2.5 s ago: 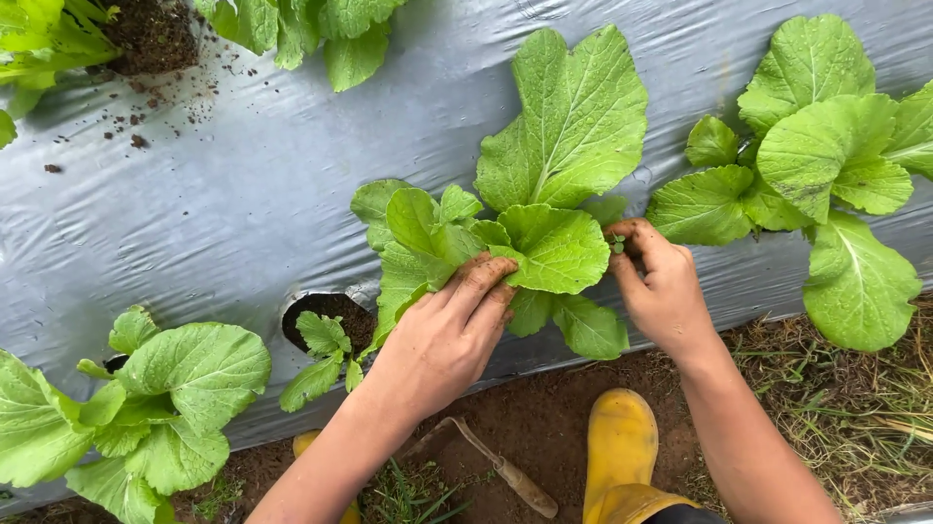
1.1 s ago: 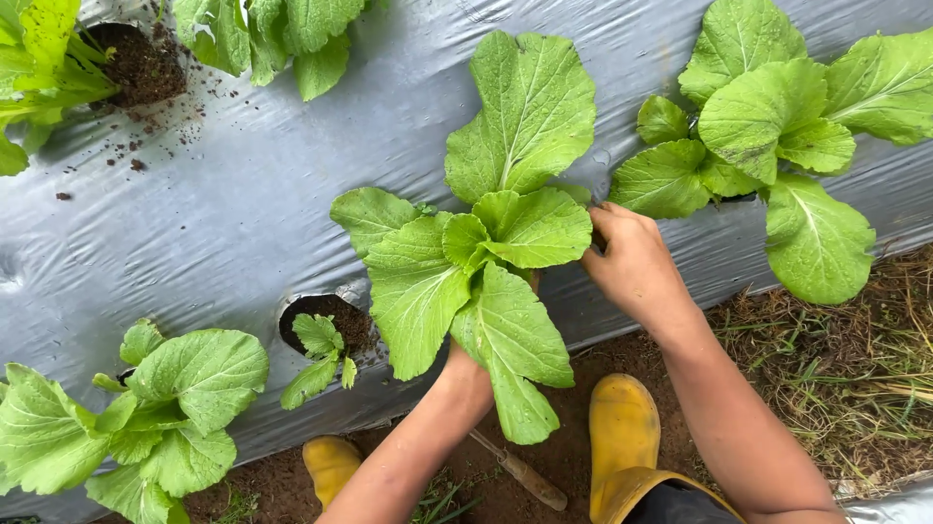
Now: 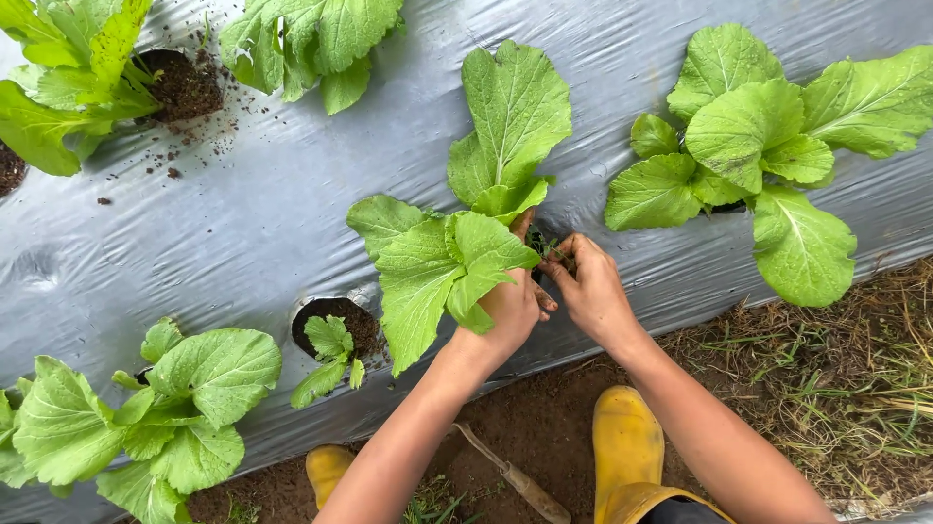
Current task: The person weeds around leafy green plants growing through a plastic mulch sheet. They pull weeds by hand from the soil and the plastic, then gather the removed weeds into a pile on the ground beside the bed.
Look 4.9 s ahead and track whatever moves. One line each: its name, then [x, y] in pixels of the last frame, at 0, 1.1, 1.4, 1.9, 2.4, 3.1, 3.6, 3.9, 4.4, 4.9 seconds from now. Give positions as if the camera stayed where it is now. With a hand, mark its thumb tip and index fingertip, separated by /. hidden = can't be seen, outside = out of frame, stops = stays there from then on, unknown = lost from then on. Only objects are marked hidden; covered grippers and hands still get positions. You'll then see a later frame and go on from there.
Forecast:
handful of small-leaved weeds: [548, 250] [517, 278] [516, 274] [569, 265] [527, 275] [511, 264] [537, 296] [576, 255] [540, 278] [518, 292]
left hand: [510, 278]/[533, 230] [488, 277]/[526, 237] [487, 269]/[526, 239] [485, 269]/[528, 241] [488, 289]/[526, 261] [493, 264]/[511, 251] [494, 263]/[511, 250] [494, 264]/[510, 252] [489, 272]/[503, 258] [488, 271]/[501, 256]
right hand: [548, 265]/[556, 263] [520, 300]/[528, 279] [535, 285]/[530, 272] [568, 264]/[557, 279] [546, 281]/[538, 278] [503, 278]/[511, 283] [543, 300]/[535, 313] [589, 251]/[569, 238] [532, 282]/[537, 276] [531, 300]/[521, 276]

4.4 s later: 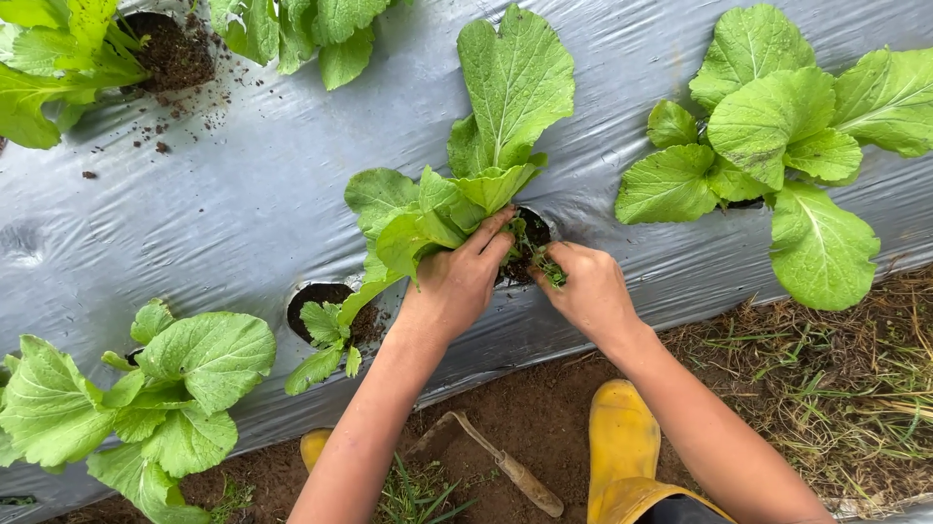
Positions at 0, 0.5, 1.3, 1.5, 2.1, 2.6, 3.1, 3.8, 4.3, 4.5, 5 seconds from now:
handful of small-leaved weeds: [545, 266] [522, 279] [591, 222] [584, 224] [533, 253] [544, 232] [524, 245] [539, 236] [552, 229] [541, 237] [535, 233]
left hand: [493, 259]/[509, 245] [492, 257]/[506, 243] [501, 276]/[536, 224] [506, 285]/[534, 221] [492, 278]/[507, 246] [501, 267]/[513, 247] [479, 264]/[506, 252] [477, 276]/[495, 251] [474, 278]/[502, 251] [470, 282]/[502, 254] [465, 292]/[504, 254]
right hand: [537, 269]/[542, 264] [534, 288]/[525, 263] [576, 208]/[568, 215] [561, 212]/[568, 235] [554, 230]/[536, 238] [555, 239]/[548, 228] [544, 248]/[515, 226] [555, 244]/[535, 219] [566, 234]/[545, 214] [543, 214]/[531, 217] [537, 199]/[532, 200]

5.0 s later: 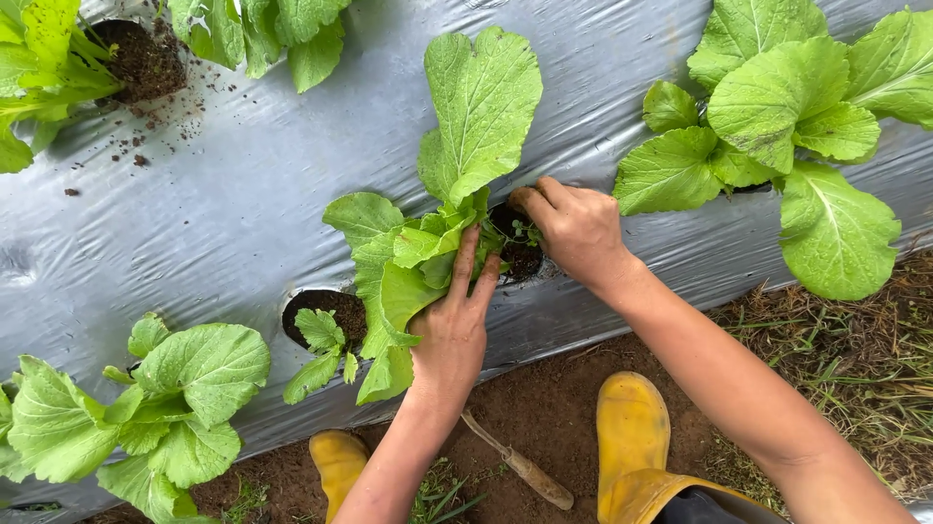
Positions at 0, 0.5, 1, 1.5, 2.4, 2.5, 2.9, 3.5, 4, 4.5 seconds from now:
handful of small-leaved weeds: [526, 231] [513, 264] hidden hidden [529, 208] [517, 212] [524, 220] [567, 213] [588, 208] [577, 256]
left hand: [455, 296]/[494, 256] [453, 312]/[491, 260] [453, 311]/[490, 260] [556, 298]/[583, 276] [485, 296]/[483, 255] [487, 296]/[485, 254] [486, 307]/[487, 258] [477, 311]/[489, 257] [487, 294]/[494, 229] [506, 281]/[519, 239]
right hand: [527, 195]/[521, 197] [538, 250]/[520, 245] [513, 233]/[493, 232] [519, 225]/[520, 238] [514, 205]/[525, 189] [498, 229]/[515, 176] [538, 219]/[493, 204] [571, 227]/[516, 196] [569, 220]/[555, 215] [552, 257]/[519, 238]

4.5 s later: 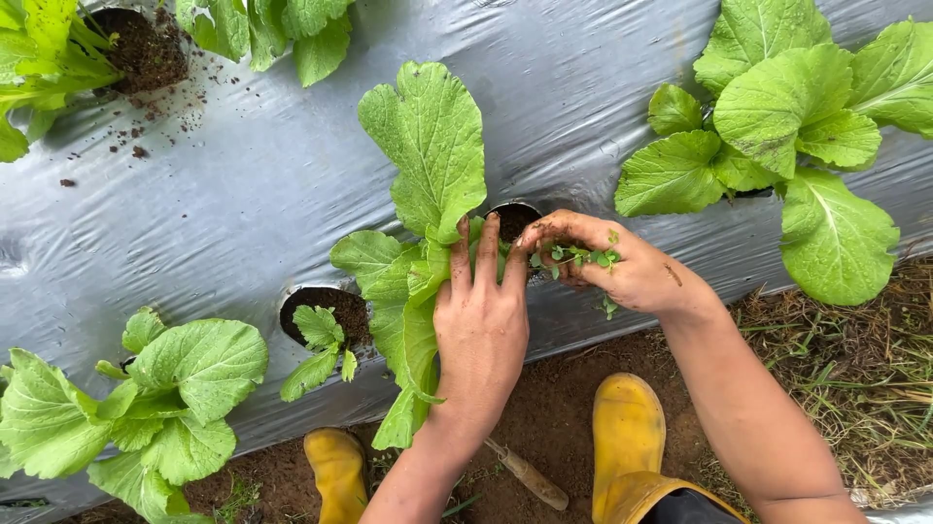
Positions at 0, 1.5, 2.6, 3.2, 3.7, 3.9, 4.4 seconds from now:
handful of small-leaved weeds: [579, 259] [622, 344] outside hidden hidden hidden hidden
left hand: [507, 283]/[520, 241] [546, 396]/[547, 343] outside outside outside outside outside
right hand: [554, 259]/[521, 240] [645, 324]/[593, 324] outside outside outside outside outside

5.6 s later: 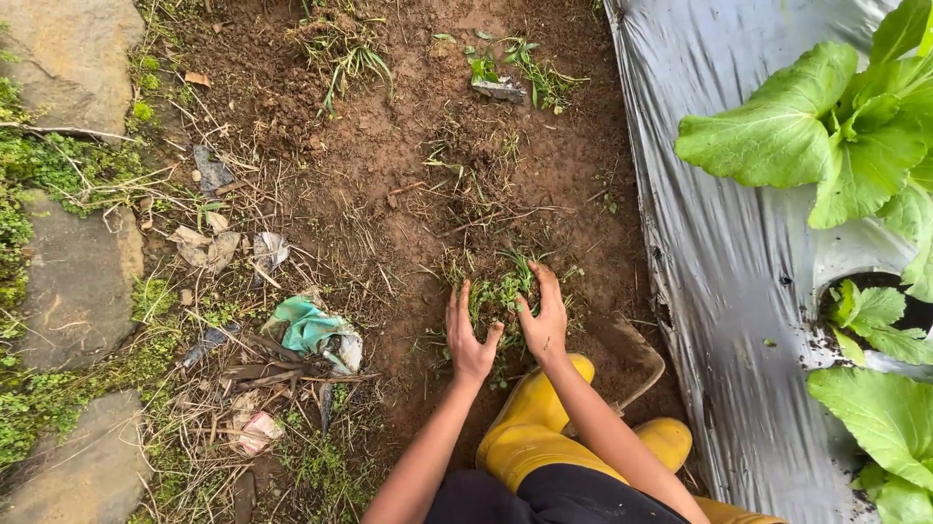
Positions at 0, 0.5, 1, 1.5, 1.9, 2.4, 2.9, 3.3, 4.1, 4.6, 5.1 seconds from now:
pile of grassy weeds with soil: [499, 298] [510, 278] [496, 294] [493, 260] [494, 262] [471, 259] [481, 266] [479, 258] [485, 259] [488, 262] [478, 259]
left hand: [501, 326]/[467, 283] [510, 297]/[485, 250] [526, 359]/[470, 316] [486, 312]/[456, 256] [498, 323]/[437, 252] [454, 246]/[432, 240] [505, 359]/[468, 310] [466, 331]/[453, 290] [453, 238]/[418, 217] [445, 293]/[439, 262] [501, 373]/[500, 349]
right hand: [518, 293]/[531, 259] [534, 282]/[533, 252] [535, 269]/[545, 246] [527, 268]/[545, 245] [549, 270]/[563, 251] [504, 272]/[514, 249] [539, 301]/[567, 280] [503, 299]/[530, 273] [545, 323]/[575, 289] [571, 338]/[565, 303] [572, 325]/[564, 298]

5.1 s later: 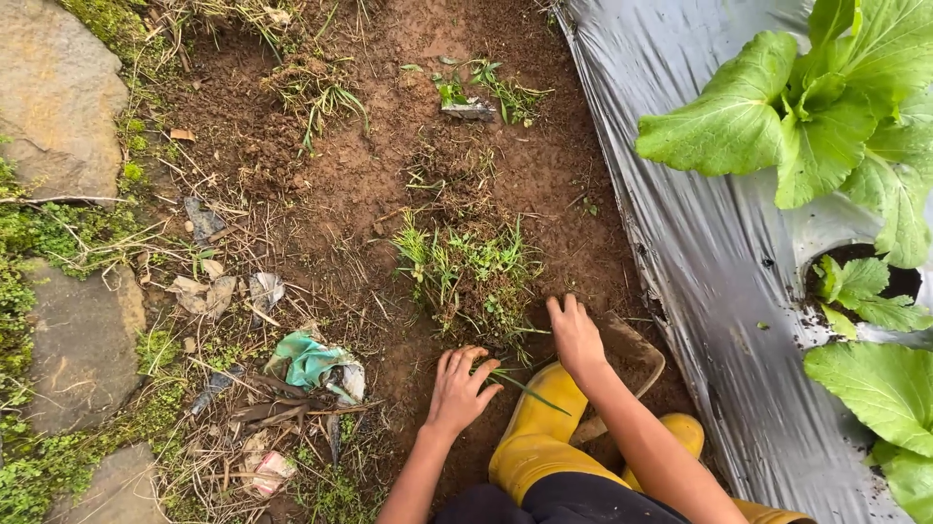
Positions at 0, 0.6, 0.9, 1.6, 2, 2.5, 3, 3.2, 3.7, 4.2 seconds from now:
pile of grassy weeds with soil: [468, 277] [468, 277] [468, 277] [460, 276] [474, 273] [478, 294] [481, 301] [483, 302] [488, 316] [492, 327]
left hand: [501, 386]/[497, 362] [488, 349]/[486, 348] [490, 368]/[493, 358] [419, 307]/[402, 278] [470, 274]/[441, 240] [480, 297]/[459, 267] [474, 236]/[449, 202] [470, 250]/[465, 226] [467, 276]/[460, 255] [481, 350]/[453, 287]
right hand: [567, 330]/[555, 303] [538, 294]/[531, 276] [500, 283]/[492, 267] [509, 254]/[507, 234] [509, 245]/[513, 211] [472, 257]/[471, 235] [474, 264]/[474, 233] [468, 255]/[477, 203] [467, 271]/[466, 258] [482, 289]/[475, 269]

